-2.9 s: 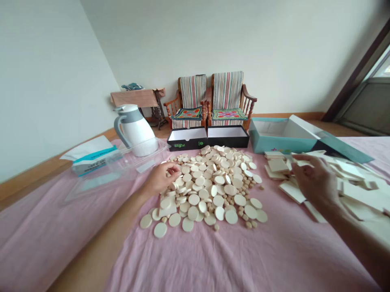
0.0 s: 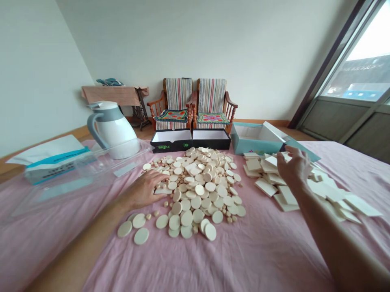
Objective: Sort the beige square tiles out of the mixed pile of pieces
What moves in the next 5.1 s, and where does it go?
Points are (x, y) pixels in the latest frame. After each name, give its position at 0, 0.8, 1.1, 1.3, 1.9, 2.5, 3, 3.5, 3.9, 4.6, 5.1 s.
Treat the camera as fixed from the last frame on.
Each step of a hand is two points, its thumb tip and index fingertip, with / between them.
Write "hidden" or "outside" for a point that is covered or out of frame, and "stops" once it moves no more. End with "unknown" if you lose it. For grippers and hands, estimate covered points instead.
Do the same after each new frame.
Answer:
beige square tile: hidden hidden (185, 168) (203, 162) hidden hidden hidden hidden hidden hidden hidden
beige square tile: hidden hidden hidden hidden hidden (178, 169) (177, 167) (195, 170) (281, 156) hidden hidden
left hand: (167, 194)/(170, 179) (167, 195)/(169, 180) (167, 195)/(170, 178) (167, 193)/(170, 178) (165, 196)/(171, 178) (161, 187)/(163, 177) (151, 175)/(154, 173) (156, 178)/(160, 178) (158, 180)/(163, 179) (153, 178)/(157, 178) (153, 178)/(157, 178)
right hand: (278, 153)/(280, 148) (185, 172)/(191, 166) (181, 171)/(183, 161) (199, 162)/(199, 152) (241, 157)/(241, 149) (180, 175)/(177, 167) (182, 169)/(180, 168) (205, 168)/(202, 166) (291, 151)/(289, 147) (173, 176)/(177, 173) (178, 169)/(174, 166)

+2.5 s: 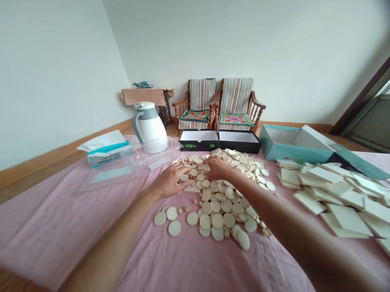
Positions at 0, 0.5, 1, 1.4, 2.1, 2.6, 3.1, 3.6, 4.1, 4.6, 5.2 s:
beige square tile: (206, 168) (205, 166) (225, 170) (333, 166) hidden hidden hidden hidden hidden hidden hidden
beige square tile: hidden hidden hidden hidden (200, 170) (198, 170) (324, 163) hidden hidden hidden hidden
beige square tile: hidden hidden hidden hidden hidden hidden hidden (191, 167) (190, 158) (251, 190) (321, 173)
left hand: (192, 183)/(193, 173) (183, 170)/(185, 169) (187, 174)/(189, 174) (188, 176)/(192, 176) (183, 173)/(186, 174) (183, 174)/(186, 174) (183, 169)/(187, 167) (193, 171)/(188, 166) (197, 162)/(193, 152) (256, 202)/(250, 181) (192, 186)/(192, 185)
right hand: (208, 173)/(204, 165) (210, 168)/(208, 167) (237, 170)/(233, 168) (350, 161)/(345, 157) (201, 174)/(205, 172) (207, 168)/(203, 164) (332, 159)/(330, 157) (290, 173)/(285, 167) (272, 183)/(265, 178) (252, 204)/(246, 181) (310, 167)/(312, 161)

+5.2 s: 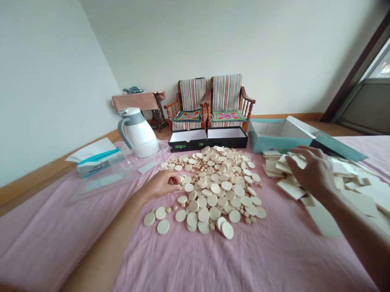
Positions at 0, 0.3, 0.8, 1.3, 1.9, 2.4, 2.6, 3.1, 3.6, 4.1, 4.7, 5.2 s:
beige square tile: hidden (178, 186) (179, 168) (221, 200) (312, 161) hidden hidden hidden hidden hidden hidden hidden
beige square tile: hidden hidden hidden hidden hidden hidden hidden hidden (205, 176) (211, 169) (307, 162) hidden
left hand: (179, 186)/(180, 185) (182, 193)/(184, 184) (178, 176)/(181, 161) (219, 212)/(217, 188) (214, 210)/(214, 197) (181, 180)/(186, 180) (191, 183)/(195, 181) (190, 178)/(193, 177) (191, 180)/(192, 182) stops
right hand: (288, 156)/(290, 151) (270, 166)/(268, 160) (261, 170)/(257, 165) (226, 212)/(219, 191) (299, 158)/(312, 148) (255, 176)/(251, 169) (230, 181)/(232, 169) (196, 191)/(191, 185) (206, 181)/(208, 177) (218, 174)/(213, 168) (293, 162)/(298, 153) (219, 163)/(224, 154)

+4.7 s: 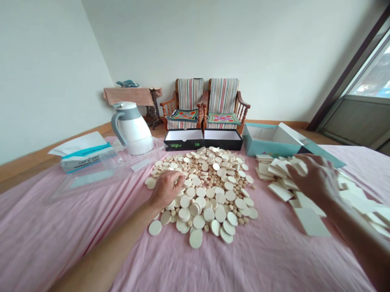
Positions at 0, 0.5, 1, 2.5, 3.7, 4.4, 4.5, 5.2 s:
beige square tile: hidden hidden (187, 176) (303, 159) hidden hidden hidden hidden
left hand: (185, 177)/(185, 179) (185, 178)/(186, 180) (186, 177)/(186, 173) (185, 178)/(186, 177) (185, 178)/(186, 173) (186, 178)/(186, 174) (186, 178)/(186, 174) (194, 169)/(198, 165)
right hand: (285, 165)/(289, 158) (214, 164)/(220, 155) (196, 179)/(189, 174) (295, 158)/(306, 154) (210, 162)/(203, 160) (211, 174)/(211, 173) (214, 173)/(215, 175) (253, 178)/(247, 180)

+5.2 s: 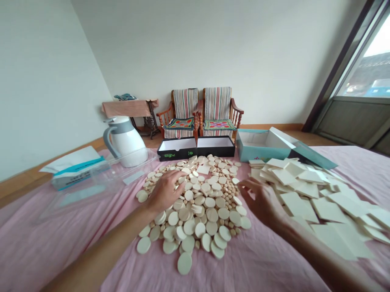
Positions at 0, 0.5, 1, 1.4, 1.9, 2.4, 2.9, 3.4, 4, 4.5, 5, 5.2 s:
beige square tile: (204, 170) (205, 169) (213, 172) (244, 182) hidden hidden hidden hidden hidden hidden hidden hidden
beige square tile: hidden hidden hidden hidden hidden hidden hidden hidden hidden (203, 166) (205, 160) (231, 180)
left hand: (185, 180)/(189, 176) (205, 174)/(208, 169) (212, 180)/(216, 171) (231, 194)/(233, 176) (202, 164)/(201, 156) (208, 169)/(203, 163) (218, 166)/(213, 156) (226, 162)/(220, 155) (221, 164)/(221, 165) (199, 170)/(203, 167) (202, 161)/(204, 161) (226, 172)/(228, 176)
right hand: (243, 186)/(238, 188) (237, 196)/(234, 201) (240, 186)/(235, 184) (251, 179)/(250, 176) (307, 160)/(310, 155) (286, 165)/(284, 161) (282, 166)/(279, 164) (281, 166)/(277, 165) (275, 170)/(271, 168) (270, 173)/(265, 171) (253, 182)/(246, 180) (245, 185)/(240, 179)

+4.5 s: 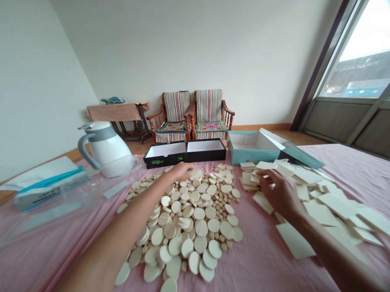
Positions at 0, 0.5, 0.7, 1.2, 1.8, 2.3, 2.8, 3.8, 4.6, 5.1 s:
beige square tile: (194, 173) (195, 166) (221, 188) (293, 162) hidden hidden hidden hidden hidden hidden
beige square tile: hidden hidden hidden (199, 177) (195, 178) (208, 167) (293, 172) hidden hidden hidden
left hand: (190, 177)/(194, 174) (191, 168)/(194, 168) (216, 180)/(219, 184) (179, 183)/(180, 180) (163, 203)/(166, 201) (162, 204)/(165, 201) (162, 202)/(163, 204) (161, 205)/(163, 207) (161, 203)/(164, 204) (161, 204)/(164, 203)
right hand: (262, 178)/(257, 176) (245, 189)/(238, 187) (236, 193)/(231, 187) (296, 163)/(299, 160) (203, 175)/(198, 173) (213, 165)/(211, 166) (292, 154)/(290, 157) (185, 167)/(184, 166) (273, 155)/(272, 152) (234, 168)/(235, 162)

